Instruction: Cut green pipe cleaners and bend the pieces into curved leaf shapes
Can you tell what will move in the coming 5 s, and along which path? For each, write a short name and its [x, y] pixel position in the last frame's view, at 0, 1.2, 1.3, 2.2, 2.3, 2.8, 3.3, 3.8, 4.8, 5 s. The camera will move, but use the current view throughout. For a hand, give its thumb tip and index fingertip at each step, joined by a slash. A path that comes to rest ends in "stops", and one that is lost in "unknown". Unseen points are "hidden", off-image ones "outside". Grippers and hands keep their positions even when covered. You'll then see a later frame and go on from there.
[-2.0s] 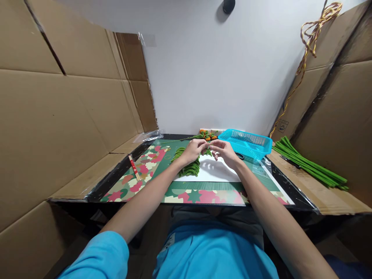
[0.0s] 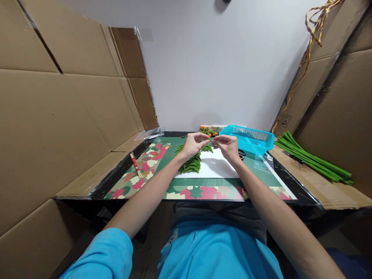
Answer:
short green pipe cleaner piece: [211, 139] [211, 140] [211, 140] [210, 141] [211, 141] [212, 138] [212, 138] [225, 173] [222, 188] [223, 188]
left hand: [213, 142]/[210, 139] [213, 139]/[210, 141] [213, 140]/[210, 141] [214, 139]/[210, 143] [215, 140]/[211, 143] [215, 136]/[211, 140] [217, 135]/[210, 141] [223, 171]/[222, 176] [215, 189]/[220, 192] [218, 189]/[221, 191]
right hand: [211, 140]/[212, 140] [211, 140]/[212, 137] [211, 140]/[212, 136] [211, 142]/[210, 144] [210, 142]/[211, 145] [212, 138]/[214, 143] [214, 140]/[211, 143] [226, 173]/[223, 180] [221, 188]/[221, 199] [226, 189]/[221, 193]

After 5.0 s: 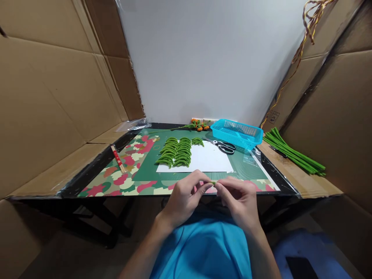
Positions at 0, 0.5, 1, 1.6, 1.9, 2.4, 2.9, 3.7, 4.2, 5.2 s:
short green pipe cleaner piece: [213, 184] [211, 189] [206, 190] [208, 185] [204, 180] [204, 173] [205, 174] [204, 174] [200, 172] [209, 174]
left hand: [208, 185]/[211, 187] [206, 188]/[209, 191] [206, 185]/[206, 194] [202, 184]/[206, 188] [204, 176]/[201, 187] [202, 174]/[202, 181] [205, 172]/[203, 181] [202, 173]/[201, 183] [199, 167]/[197, 181] [214, 173]/[205, 185]
right hand: [216, 185]/[212, 189] [214, 189]/[209, 195] [215, 196]/[205, 189] [210, 185]/[207, 192] [208, 182]/[205, 186] [209, 173]/[208, 181] [208, 170]/[205, 178] [208, 173]/[202, 174] [205, 175]/[198, 173] [212, 173]/[206, 178]

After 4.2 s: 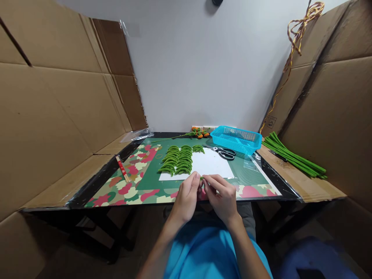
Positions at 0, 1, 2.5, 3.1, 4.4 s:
short green pipe cleaner piece: [202, 179] [212, 181] [206, 182] [207, 181] [207, 184]
left hand: [200, 174]/[199, 188] [215, 180]/[207, 192] [207, 179]/[203, 188] [208, 178]/[204, 188] [206, 180]/[207, 185]
right hand: [206, 182]/[200, 180] [213, 180]/[207, 184] [206, 181]/[203, 186] [206, 181]/[204, 185] [207, 182]/[206, 192]

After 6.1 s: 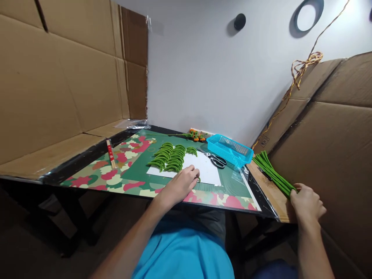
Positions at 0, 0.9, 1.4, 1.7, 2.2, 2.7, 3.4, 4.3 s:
long green pipe cleaner: hidden [282, 172] [277, 175] [290, 160] [209, 168] [193, 176] [207, 208] [211, 205]
left hand: [197, 179]/[199, 182] [197, 178]/[200, 180] [198, 176]/[201, 179] [197, 177]/[205, 172] [196, 160]/[199, 145] [169, 149]/[174, 150] [209, 188]/[210, 200] [211, 208]/[213, 214]

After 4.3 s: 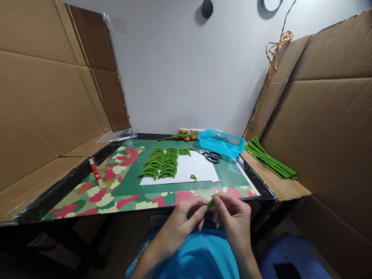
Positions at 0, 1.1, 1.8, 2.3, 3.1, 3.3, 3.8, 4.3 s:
left hand: [210, 207]/[214, 212] [207, 205]/[211, 210] [209, 209]/[210, 220] [210, 210]/[209, 225] [202, 201]/[196, 222] [200, 201]/[198, 226] [206, 205]/[196, 228] [201, 201]/[196, 218]
right hand: [215, 198]/[211, 199] [210, 205]/[205, 206] [212, 202]/[208, 201] [213, 203]/[207, 208] [222, 201]/[216, 202] [223, 201]/[217, 202] [225, 200]/[221, 205] [228, 199]/[224, 202]

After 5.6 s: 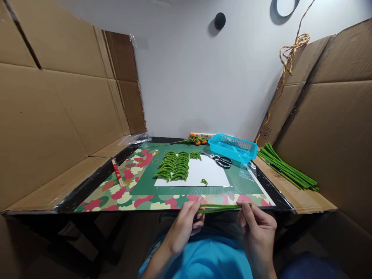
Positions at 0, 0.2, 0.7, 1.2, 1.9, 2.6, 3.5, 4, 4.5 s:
long green pipe cleaner: [221, 208] [221, 209] [223, 212] [223, 213] [225, 211] [222, 201] stops
left hand: [202, 196]/[200, 210] [204, 198]/[199, 211] [209, 208]/[200, 220] [206, 209]/[201, 225] [205, 210]/[205, 214] [209, 196]/[211, 202] [215, 193]/[210, 195] [221, 199]/[217, 202] [218, 198]/[211, 204]
right hand: [241, 204]/[236, 211] [241, 205]/[236, 210] [242, 204]/[241, 216] [242, 205]/[238, 211] [244, 204]/[243, 218] [239, 199]/[238, 212] [235, 203]/[231, 205] [237, 203]/[234, 204] [236, 209]/[234, 201]

